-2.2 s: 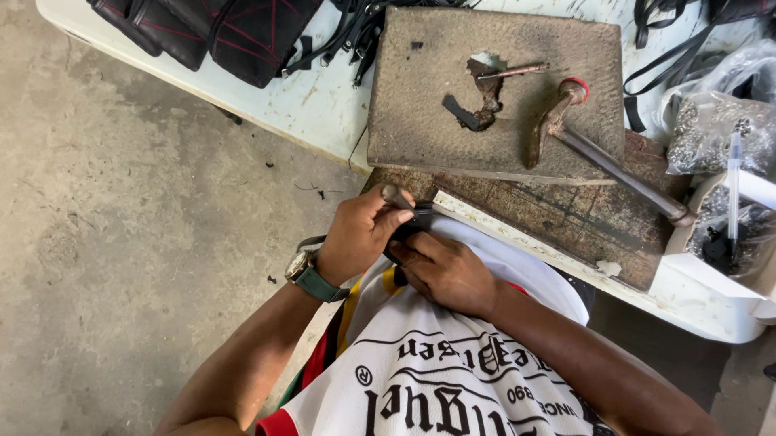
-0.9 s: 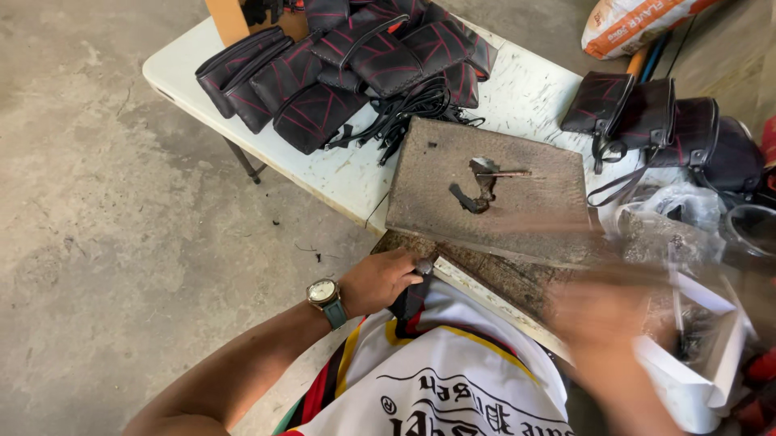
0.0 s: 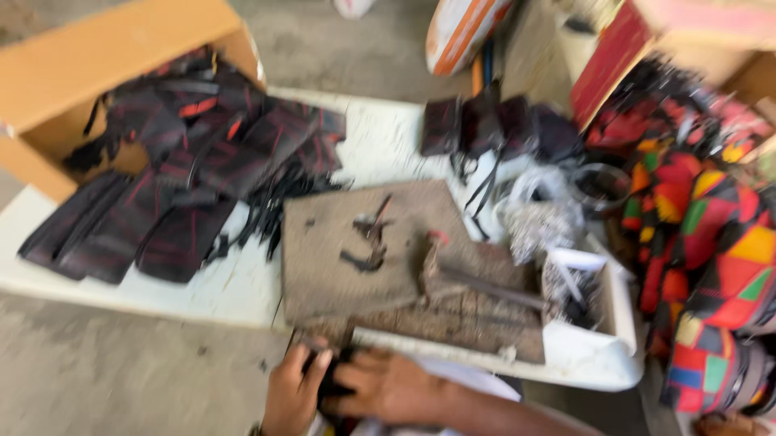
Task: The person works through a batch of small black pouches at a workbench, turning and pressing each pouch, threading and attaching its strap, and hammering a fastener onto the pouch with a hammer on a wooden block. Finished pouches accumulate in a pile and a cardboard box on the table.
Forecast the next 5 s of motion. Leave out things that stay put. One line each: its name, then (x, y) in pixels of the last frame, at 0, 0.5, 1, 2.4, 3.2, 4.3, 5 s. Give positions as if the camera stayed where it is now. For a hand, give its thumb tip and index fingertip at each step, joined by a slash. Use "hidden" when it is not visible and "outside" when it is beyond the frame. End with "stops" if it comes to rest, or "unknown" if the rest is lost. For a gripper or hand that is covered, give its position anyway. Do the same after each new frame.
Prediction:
black pouch with wrist strap: (336, 381) (361, 357) (433, 259) (336, 149) (355, 147) (431, 126) (431, 126)
black pouch with red stitching: hidden hidden hidden hidden hidden (247, 116) (238, 135)
thick metal rivet setter: (315, 348) (327, 245) hidden hidden hidden (316, 245) (316, 245)
left hand: (324, 354)/(321, 346) (326, 272)/(316, 263) (365, 263)/(367, 227) (310, 160)/(321, 154) (333, 145)/(344, 140) (269, 137)/(245, 111) (237, 153)/(226, 127)
right hand: (369, 407)/(344, 401) (403, 367)/(398, 349) (496, 258)/(496, 252) (439, 148)/(493, 106) (448, 135)/(457, 144) (484, 143)/(493, 130) (459, 250)/(461, 236)

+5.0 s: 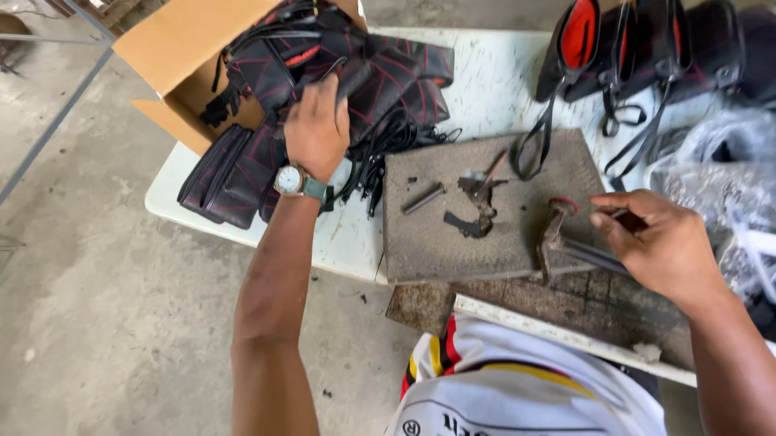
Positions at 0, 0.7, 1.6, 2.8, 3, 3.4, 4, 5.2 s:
black pouch with red stitching: (346, 82) (504, 204) (530, 200) (536, 228) (550, 235) (503, 239) (569, 218) (548, 208)
clear ballpoint pen: hidden hidden outside outside outside outside hidden (621, 182)
left hand: (345, 102)/(334, 74) (480, 173)/(486, 152) (519, 187)/(502, 157) (550, 257)/(544, 222) (546, 278)/(557, 228) (530, 270)/(520, 253) (545, 238)/(554, 229) (553, 198)/(541, 218)
right hand: (599, 217)/(603, 200) (584, 271)/(579, 247) (617, 260)/(622, 248) (563, 265)/(560, 239) (559, 273)/(549, 250) (773, 251)/outside outside (597, 214)/(601, 200)

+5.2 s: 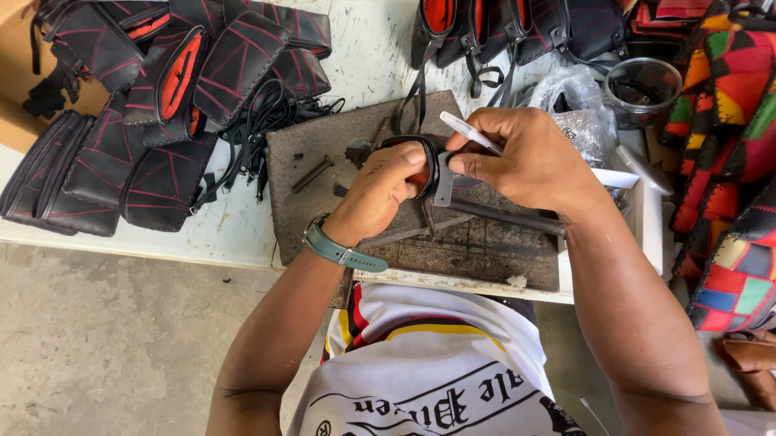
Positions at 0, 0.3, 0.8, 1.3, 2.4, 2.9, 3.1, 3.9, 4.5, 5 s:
black pouch with red stitching: (415, 163) (421, 158) (441, 158) (433, 160) (454, 153) (462, 153) (475, 156) (468, 150) (455, 165) (456, 164)
clear ballpoint pen: (470, 132) (470, 134) (646, 133) (555, 162) (535, 215) (593, 219) (562, 239) (555, 243) (585, 222) (578, 225)
small black leather tab: (444, 182) (442, 179) (428, 167) (422, 170) (460, 169) (464, 170) hidden hidden hidden hidden
left hand: (419, 154)/(413, 175) (444, 174)/(441, 171) (430, 162)/(422, 168) (425, 162)/(419, 168) (462, 166)/(449, 173) (465, 166)/(457, 169) (463, 155)/(443, 166) (477, 151)/(460, 154) (477, 180)/(467, 182) (484, 181)/(469, 176)
right hand: (455, 164)/(458, 151) (462, 160)/(462, 140) (650, 124)/(584, 144) (486, 164)/(496, 158) (483, 174)/(495, 168) (515, 183)/(532, 179) (493, 211)/(507, 207) (483, 199)/(495, 202) (509, 188)/(528, 186) (507, 182)/(527, 185)

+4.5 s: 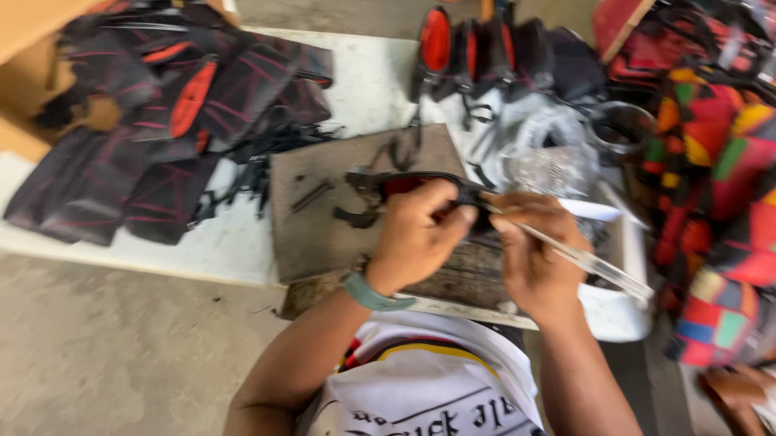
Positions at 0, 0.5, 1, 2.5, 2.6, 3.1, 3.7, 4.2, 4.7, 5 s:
black pouch with red stitching: (449, 194) (450, 193) (443, 189) (460, 196) (456, 196) (464, 193) (454, 199) (447, 183) (426, 252) (466, 269)
clear ballpoint pen: (570, 252) (563, 255) (574, 244) (579, 256) (578, 263) (591, 213) (628, 183) (582, 224) stops
left hand: (470, 209)/(460, 210) (476, 210)/(461, 205) (468, 202)/(454, 201) (479, 212)/(465, 211) (482, 212)/(464, 210) (482, 211)/(466, 207) (479, 226)/(473, 220) (433, 169)/(434, 175) (445, 191)/(453, 206) (349, 182)/(337, 169)
right hand: (499, 217)/(517, 216) (497, 212)/(516, 215) (505, 210)/(528, 211) (506, 222)/(525, 221) (506, 218)/(527, 221) (545, 205)/(567, 197) (574, 228)/(582, 226) (579, 241)/(605, 222) (467, 297)/(459, 248) (496, 301)/(526, 252)

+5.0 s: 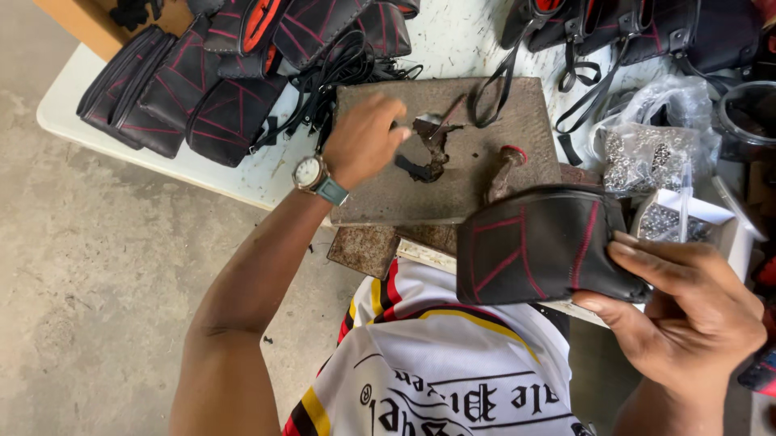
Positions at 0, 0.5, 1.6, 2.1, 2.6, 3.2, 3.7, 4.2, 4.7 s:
black pouch with red stitching: (543, 246) (492, 282) (398, 321) (385, 283) (379, 284) (375, 299) (380, 305) (379, 296) (382, 298)
thin metal hole punch: (447, 114) (447, 114) (451, 122) (377, 137) (367, 174) (345, 119) (371, 109) (369, 195) (373, 247)
worn rectangular work block: (446, 151) (449, 158) (446, 176) stops
left hand: (420, 128)/(409, 111) (417, 135)/(399, 85) (425, 138)/(424, 137) (391, 160)/(383, 146) (384, 194)/(375, 178) (370, 133)/(361, 124) (379, 119)/(368, 108) (380, 204)/(375, 200) (393, 264)/(386, 256)
right hand: (571, 287)/(622, 241) (527, 327)/(575, 280) (419, 368)/(426, 340) (404, 326)/(402, 304) (395, 325)/(389, 288) (401, 339)/(399, 298) (408, 348)/(406, 310) (399, 341)/(400, 302) (396, 337)/(398, 301)

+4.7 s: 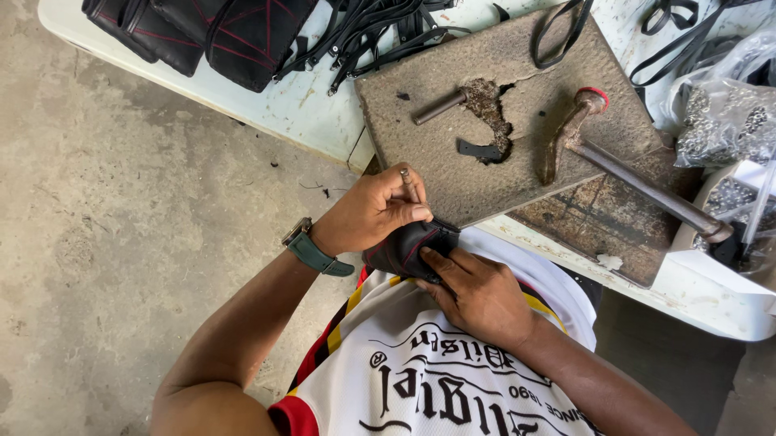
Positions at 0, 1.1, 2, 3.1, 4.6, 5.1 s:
metal hammer with red-rimmed head: (618, 171) (674, 156) (607, 131) (617, 157) stops
black pouch with red stitching: (410, 248) (428, 249) (430, 251) (413, 233) stops
thin metal hole punch: (411, 191) (425, 214) (418, 220) (393, 41) (384, 52) (411, 115)
left hand: (427, 213)/(420, 204) (432, 227)/(428, 218) (424, 232)/(427, 218) (414, 56)/(397, 60) (406, 59)/(391, 59) (426, 130)/(419, 129)
right hand: (422, 289)/(427, 252) (594, 177)/(607, 163) (610, 148)/(622, 108) (427, 287)/(407, 255) (427, 274)/(415, 250) (417, 278)/(411, 255)

